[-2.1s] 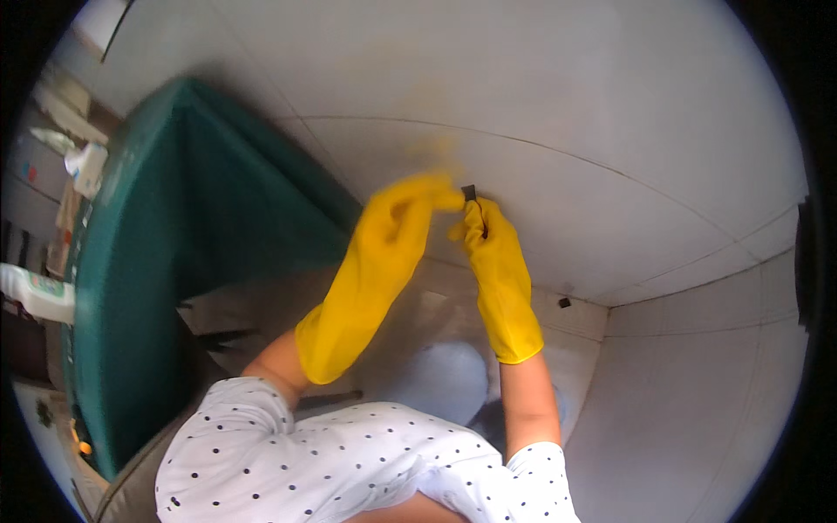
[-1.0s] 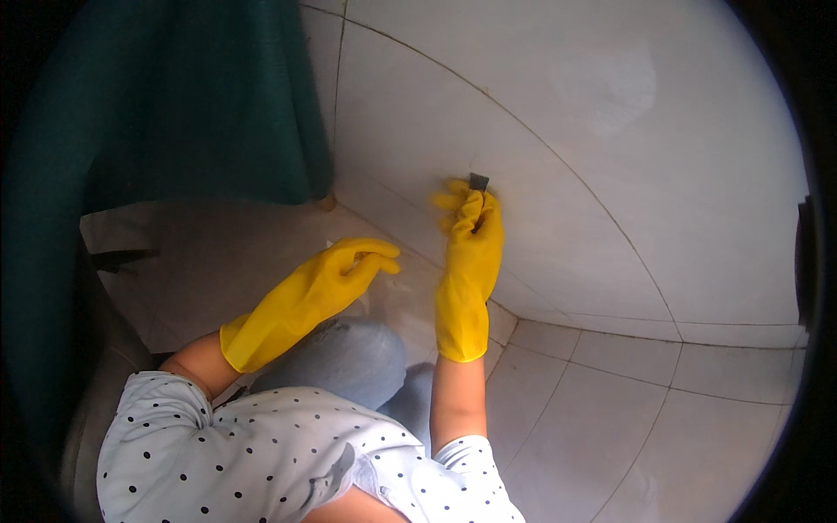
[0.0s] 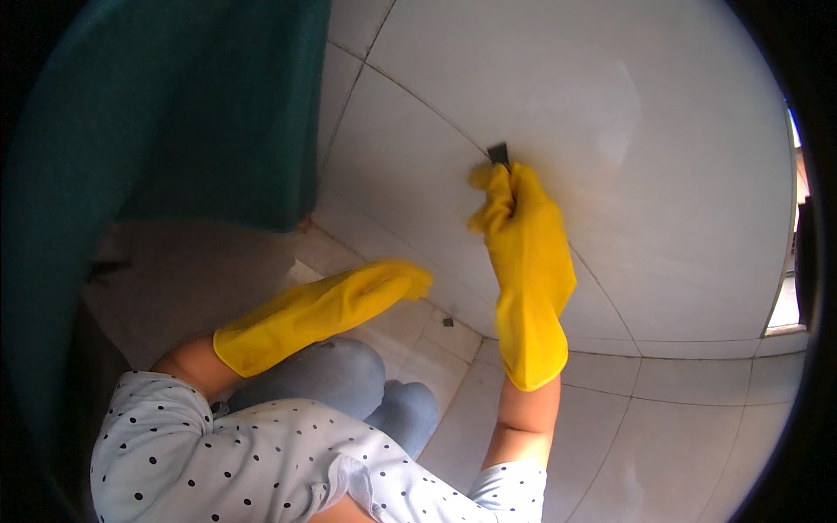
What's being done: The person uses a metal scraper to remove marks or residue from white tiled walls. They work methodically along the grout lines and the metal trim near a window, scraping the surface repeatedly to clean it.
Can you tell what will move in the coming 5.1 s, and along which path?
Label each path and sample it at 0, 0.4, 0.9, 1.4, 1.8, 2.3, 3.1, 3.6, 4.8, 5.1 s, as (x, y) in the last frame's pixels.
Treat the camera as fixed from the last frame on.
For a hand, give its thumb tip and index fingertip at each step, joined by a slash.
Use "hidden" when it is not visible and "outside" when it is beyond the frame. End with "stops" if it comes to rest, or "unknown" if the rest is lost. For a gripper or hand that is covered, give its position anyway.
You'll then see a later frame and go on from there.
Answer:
metal scraper with red handle: (502, 163) (501, 172) (498, 175) (458, 141) (441, 127) (397, 171) (365, 150) (367, 168) (288, 104) (282, 101)
left hand: (379, 288)/(399, 283) (368, 326)/(390, 300) (380, 324)/(406, 302) (384, 323)/(405, 302) (353, 293)/(367, 276) (308, 159)/(300, 122) (291, 184)/(291, 157) (280, 179)/(285, 154) (182, 265)/(194, 262) (214, 204)/(199, 196)
right hand: (507, 176)/(491, 184) (495, 178)/(484, 189) (492, 185)/(481, 196) (464, 153)/(453, 165) (441, 139)/(429, 155) (389, 181)/(387, 182) (358, 165)/(361, 170) (361, 178)/(356, 185) (273, 121)/(282, 118) (273, 119)/(276, 119)

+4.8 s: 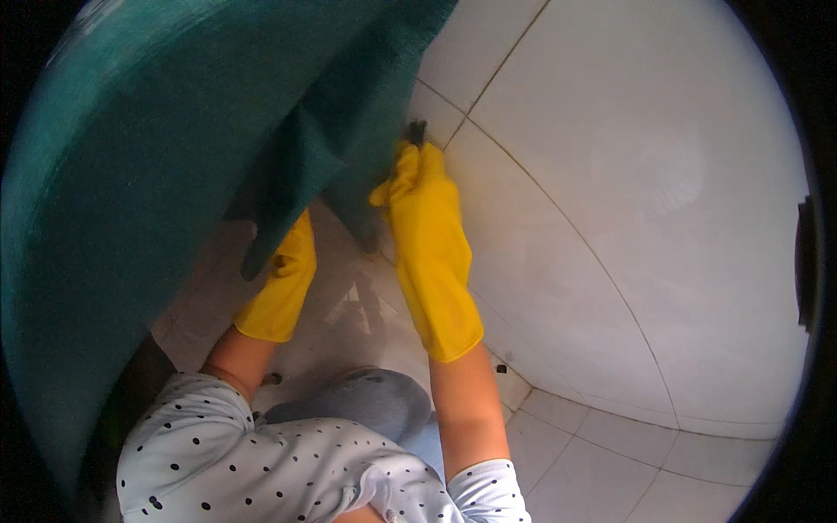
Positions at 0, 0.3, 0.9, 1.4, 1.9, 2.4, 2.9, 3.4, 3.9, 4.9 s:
metal scraper with red handle: (417, 137) (413, 134) (420, 135) (495, 230) (497, 206) (493, 200) (526, 292) (519, 272) (504, 272) (511, 263)
left hand: (266, 266)/(277, 264) (309, 213)/(293, 201) (349, 271)/(337, 268) (396, 301)/(412, 290) (394, 260)/(408, 243) (402, 271)/(422, 250) (429, 296)/(446, 292) (494, 299)/(495, 276) (482, 263)/(494, 272) (488, 259)/(509, 281)
right hand: (402, 152)/(407, 149) (403, 150)/(403, 150) (401, 148)/(403, 144) (483, 232)/(464, 230) (488, 222)/(468, 221) (489, 226)/(470, 222) (516, 296)/(493, 293) (506, 293)/(501, 287) (491, 294)/(494, 284) (508, 288)/(503, 277)

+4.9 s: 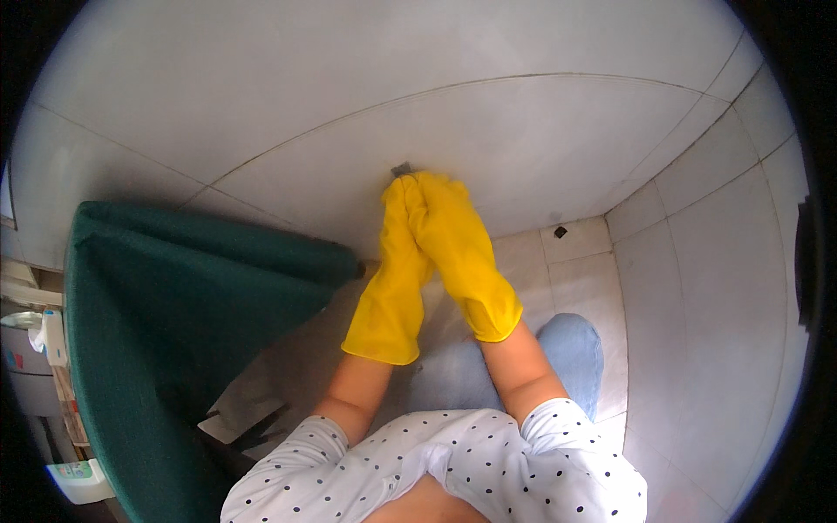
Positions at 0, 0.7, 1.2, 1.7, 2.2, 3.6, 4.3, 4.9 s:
metal scraper with red handle: (403, 173) (390, 162) (409, 171) (399, 163) (387, 158) (387, 169) (369, 151) (389, 175)
left hand: (388, 191)/(435, 181) (384, 184)/(423, 167) (394, 185)/(426, 168) (389, 185)/(431, 173) (381, 181)/(427, 164) (364, 184)/(400, 175) (359, 182)/(388, 169) (375, 194)/(407, 181)
right hand: (411, 194)/(409, 188) (402, 182)/(403, 172) (413, 195)/(412, 183) (409, 191)/(408, 179) (403, 183)/(404, 169) (395, 190)/(389, 182) (381, 182)/(378, 169) (388, 197)/(388, 188)

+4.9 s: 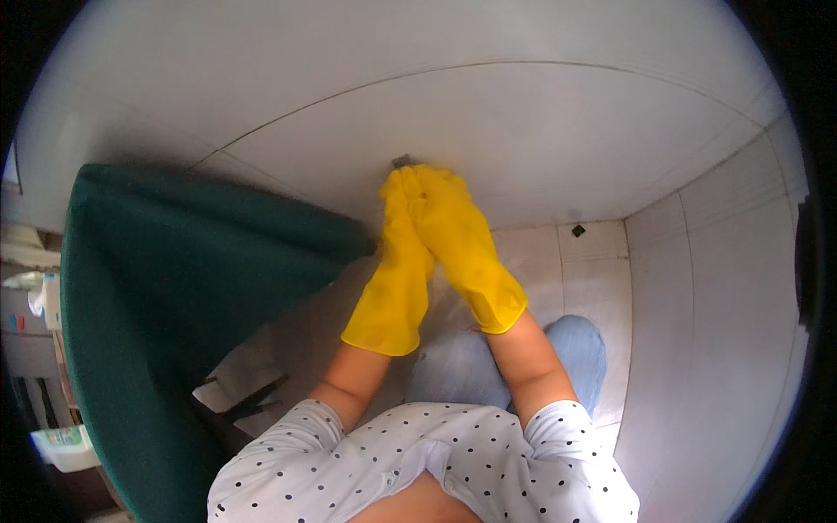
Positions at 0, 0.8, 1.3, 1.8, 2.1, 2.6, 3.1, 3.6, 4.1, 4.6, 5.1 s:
metal scraper with red handle: (404, 163) (363, 165) (384, 157) (339, 188) (345, 180) (346, 183) (500, 182) (465, 164) (184, 7) outside outside
left hand: (388, 183)/(422, 169) (355, 182)/(399, 167) (385, 185)/(413, 170) (398, 207)/(376, 183) (401, 204)/(383, 181) (426, 242)/(414, 220) (392, 220)/(416, 206) (354, 237)/(378, 188) (146, 69)/outside outside outside
right hand: (403, 189)/(403, 178) (361, 186)/(376, 175) (375, 176)/(388, 170) (341, 204)/(351, 195) (341, 201)/(351, 192) (359, 195)/(365, 186) (496, 187)/(491, 195) (448, 170)/(431, 187) (181, 18)/(221, 36) outside outside

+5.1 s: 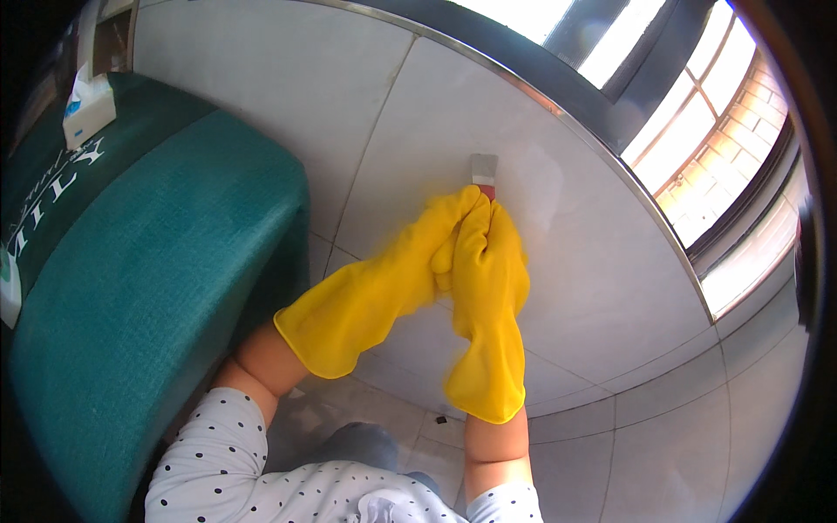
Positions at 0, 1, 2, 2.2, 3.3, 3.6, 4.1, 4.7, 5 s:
metal scraper with red handle: (485, 184) (471, 171) (471, 161) (466, 152) (456, 188) (404, 162) (380, 117) (380, 116) (426, 216)
left hand: (456, 182)/(487, 200) (460, 202)/(475, 178) (459, 180)/(469, 161) (462, 198)/(467, 168) (438, 189)/(459, 190) (375, 162)/(425, 187) (315, 189)/(353, 189) (343, 162)/(381, 171) (391, 208)/(428, 229)
right hand: (473, 192)/(455, 201) (471, 182)/(450, 197) (477, 179)/(453, 195) (477, 179)/(453, 196) (452, 200)/(429, 220) (398, 169)/(379, 194) (379, 131)/(364, 158) (386, 117)/(372, 147) (418, 220)/(397, 252)

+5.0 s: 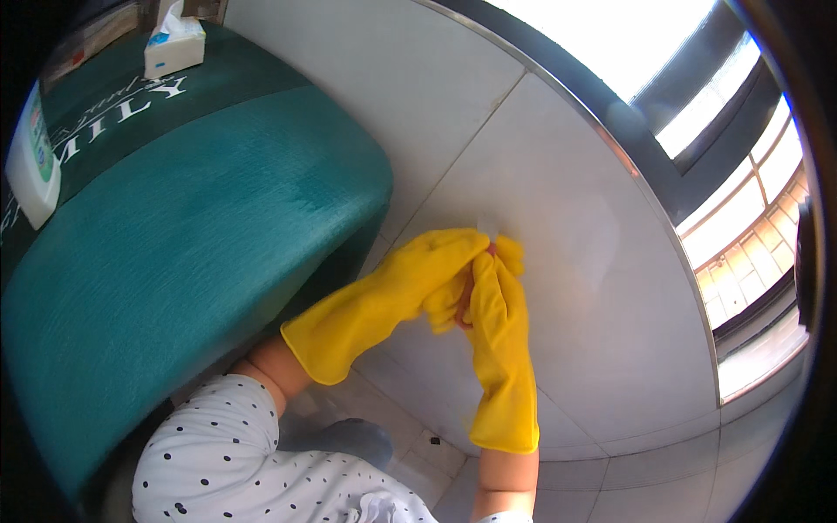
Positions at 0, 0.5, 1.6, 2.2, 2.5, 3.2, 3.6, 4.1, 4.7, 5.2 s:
metal scraper with red handle: (489, 247) (425, 250) (406, 146) (429, 136) (400, 119) (405, 125) (416, 136) (394, 122) (399, 125) (417, 134)
left hand: (459, 231)/(488, 259) (413, 210)/(455, 215) (406, 145)/(396, 147) (407, 146)/(395, 139) (398, 134)/(381, 129) (402, 130)/(394, 135) (406, 138)/(395, 142) (397, 132)/(386, 138) (392, 131)/(383, 134) (409, 132)/(395, 136)
right hand: (483, 249)/(454, 273) (669, 264)/(661, 241) (634, 215)/(628, 208) (618, 209)/(619, 205) (618, 210)/(618, 204) stops

